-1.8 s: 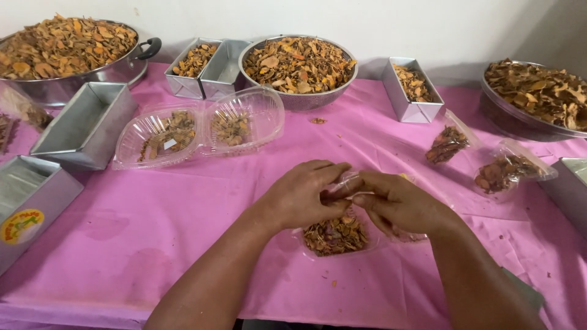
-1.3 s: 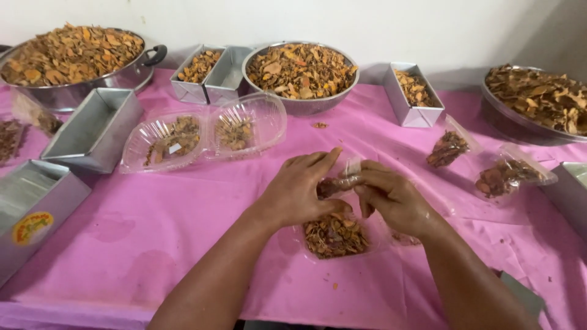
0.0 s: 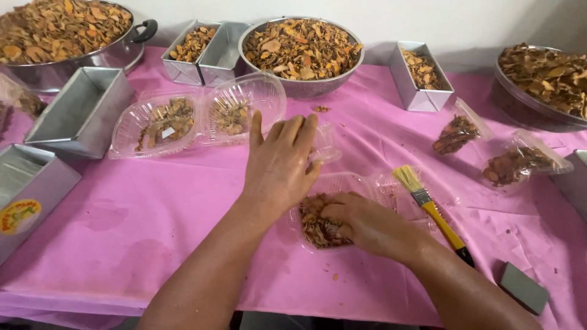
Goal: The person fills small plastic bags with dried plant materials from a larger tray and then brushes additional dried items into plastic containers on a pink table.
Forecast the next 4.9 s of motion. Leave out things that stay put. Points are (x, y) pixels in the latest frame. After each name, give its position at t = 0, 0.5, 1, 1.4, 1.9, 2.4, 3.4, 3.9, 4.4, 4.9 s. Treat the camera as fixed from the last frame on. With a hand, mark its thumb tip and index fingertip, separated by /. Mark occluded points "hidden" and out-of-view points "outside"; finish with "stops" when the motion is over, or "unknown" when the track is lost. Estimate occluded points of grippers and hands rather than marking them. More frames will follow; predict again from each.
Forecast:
small clear zip bag: (324, 147) (333, 165) (343, 169) (342, 173) (284, 112) (321, 148) (335, 167) (339, 165) (339, 177) (338, 174)
left hand: (315, 161)/(313, 117) (323, 179)/(327, 132) (338, 187)/(348, 137) (347, 192)/(349, 141) (295, 110)/(290, 92) (320, 162)/(317, 118) (331, 185)/(340, 135) (347, 181)/(345, 134) (344, 194)/(354, 156) (343, 191)/(354, 153)
right hand: (339, 234)/(331, 219) (365, 184)/(360, 168) (355, 170)/(362, 159) (362, 155)/(373, 156) (321, 198)/(320, 188) (327, 217)/(321, 217) (368, 159)/(376, 139) (366, 154)/(350, 145) (347, 189)/(332, 190) (351, 180)/(341, 185)

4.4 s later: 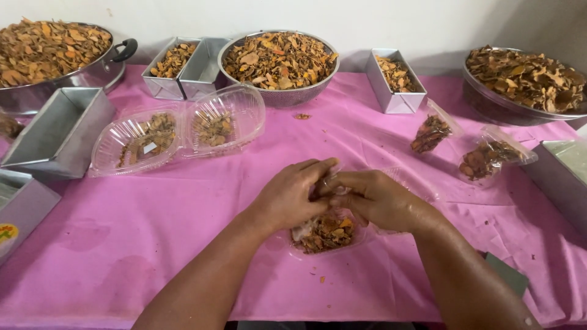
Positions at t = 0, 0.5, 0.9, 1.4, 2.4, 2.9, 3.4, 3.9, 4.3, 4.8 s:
small clear zip bag: (325, 186) (324, 183) (326, 173) (309, 170) (322, 173) (317, 168) (319, 174) (300, 164) (305, 169) (318, 175)
left hand: (331, 203)/(339, 165) (330, 200)/(337, 162) (333, 194)/(327, 131) (300, 189)/(303, 145) (312, 192)/(319, 149) (327, 186)/(321, 141) (326, 188)/(328, 156) (294, 181)/(296, 128) (303, 185)/(307, 129) (312, 190)/(325, 135)
right hand: (334, 198)/(319, 199) (336, 188)/(327, 195) (339, 180)/(333, 186) (334, 236)/(311, 221) (335, 174)/(337, 157) (329, 180)/(328, 163) (334, 187)/(323, 178) (347, 239)/(343, 231) (329, 215)/(322, 211) (349, 183)/(342, 173)

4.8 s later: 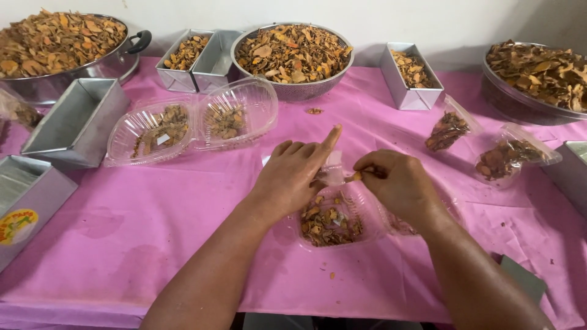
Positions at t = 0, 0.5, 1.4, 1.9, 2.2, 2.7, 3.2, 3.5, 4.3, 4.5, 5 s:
small clear zip bag: (329, 171) (335, 173) (332, 169) (337, 159) (341, 168) (323, 169) (328, 176) (326, 176) (301, 143) (305, 144) (310, 146)
left hand: (322, 185)/(337, 130) (326, 191)/(343, 130) (339, 192)/(341, 119) (338, 181)/(332, 131) (333, 159)/(341, 139) (323, 152)/(332, 150) (329, 156)/(338, 154) (327, 158)/(336, 157) (293, 130)/(297, 119) (295, 131)/(300, 123) (300, 138)/(306, 130)
right hand: (360, 179)/(354, 169) (356, 175)/(349, 152) (334, 188)/(327, 181) (361, 160)/(353, 159) (364, 157)/(358, 157) (352, 175)/(342, 173) (342, 181)/(333, 182) (337, 180)/(331, 181) (325, 232)/(305, 232) (321, 226)/(310, 234) (323, 233)/(307, 227)

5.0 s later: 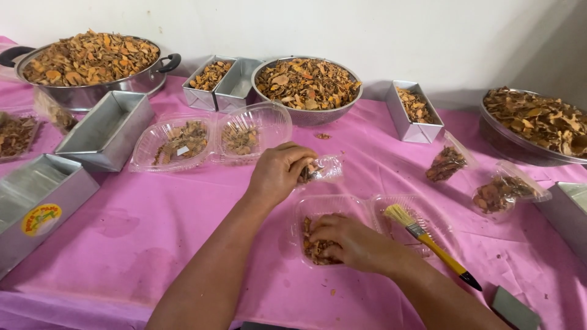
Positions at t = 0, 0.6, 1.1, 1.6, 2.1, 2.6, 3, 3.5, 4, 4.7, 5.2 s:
small clear zip bag: (318, 170) (319, 175) (330, 184) (336, 184) (337, 184) (332, 188) (331, 185) (329, 184) (331, 189) (325, 189) (325, 196)
left hand: (310, 161)/(316, 154) (315, 166)/(320, 163) (330, 176)/(335, 172) (329, 176)/(336, 169) (326, 172)/(328, 166) (323, 174)/(328, 168) (322, 170)/(326, 164) (319, 169)/(322, 163) (324, 175)/(328, 169) (322, 174)/(324, 167) (325, 179)/(328, 173)
right hand: (325, 253)/(310, 246) (363, 199)/(362, 186) (354, 185)/(353, 173) (358, 175)/(355, 173) (402, 248)/(397, 241) (385, 206)/(379, 190) (355, 193)/(351, 181) (357, 185)/(350, 176) (355, 197)/(347, 193) (349, 197)/(341, 188) (344, 200)/(339, 202)

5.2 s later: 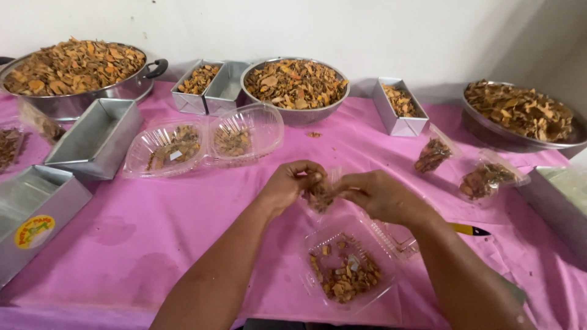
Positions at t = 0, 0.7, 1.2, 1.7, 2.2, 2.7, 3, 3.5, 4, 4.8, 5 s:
small clear zip bag: (321, 192) (325, 180) (325, 181) (325, 180) (329, 186) (332, 189) (333, 189) (331, 189) (330, 185) (326, 194) (324, 198)
right hand: (340, 196)/(335, 197) (367, 296)/(346, 257) (346, 271)/(336, 273) (351, 283)/(334, 266) (368, 211)/(364, 194) (362, 191)/(356, 181) (372, 179)/(364, 168) (354, 178)/(347, 168) (359, 176)/(354, 165) (345, 188)/(345, 195) (351, 189)/(347, 198)

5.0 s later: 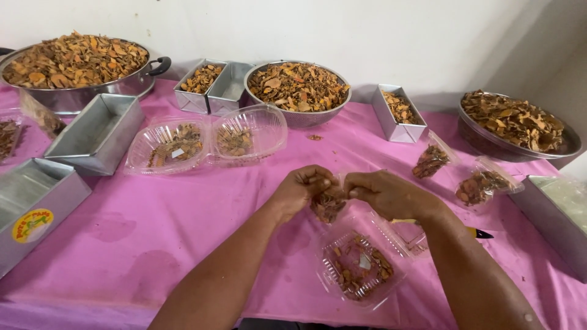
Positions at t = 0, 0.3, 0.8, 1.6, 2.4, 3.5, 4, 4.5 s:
small clear zip bag: (329, 201) (329, 191) (328, 195) (326, 176) (326, 176) (334, 187) (334, 188) (333, 183)
left hand: (331, 182)/(335, 175) (327, 171)/(332, 165) (329, 175)/(332, 168) (316, 163)/(320, 159) (318, 162)/(320, 156) (329, 172)/(332, 166) (328, 173)/(331, 168) (326, 169)/(327, 161)
right hand: (356, 192)/(352, 201) (351, 195)/(342, 192) (357, 195)/(354, 197) (361, 256)/(333, 239) (351, 260)/(344, 267) (360, 175)/(354, 163) (359, 170)/(353, 161) (388, 270)/(387, 260)

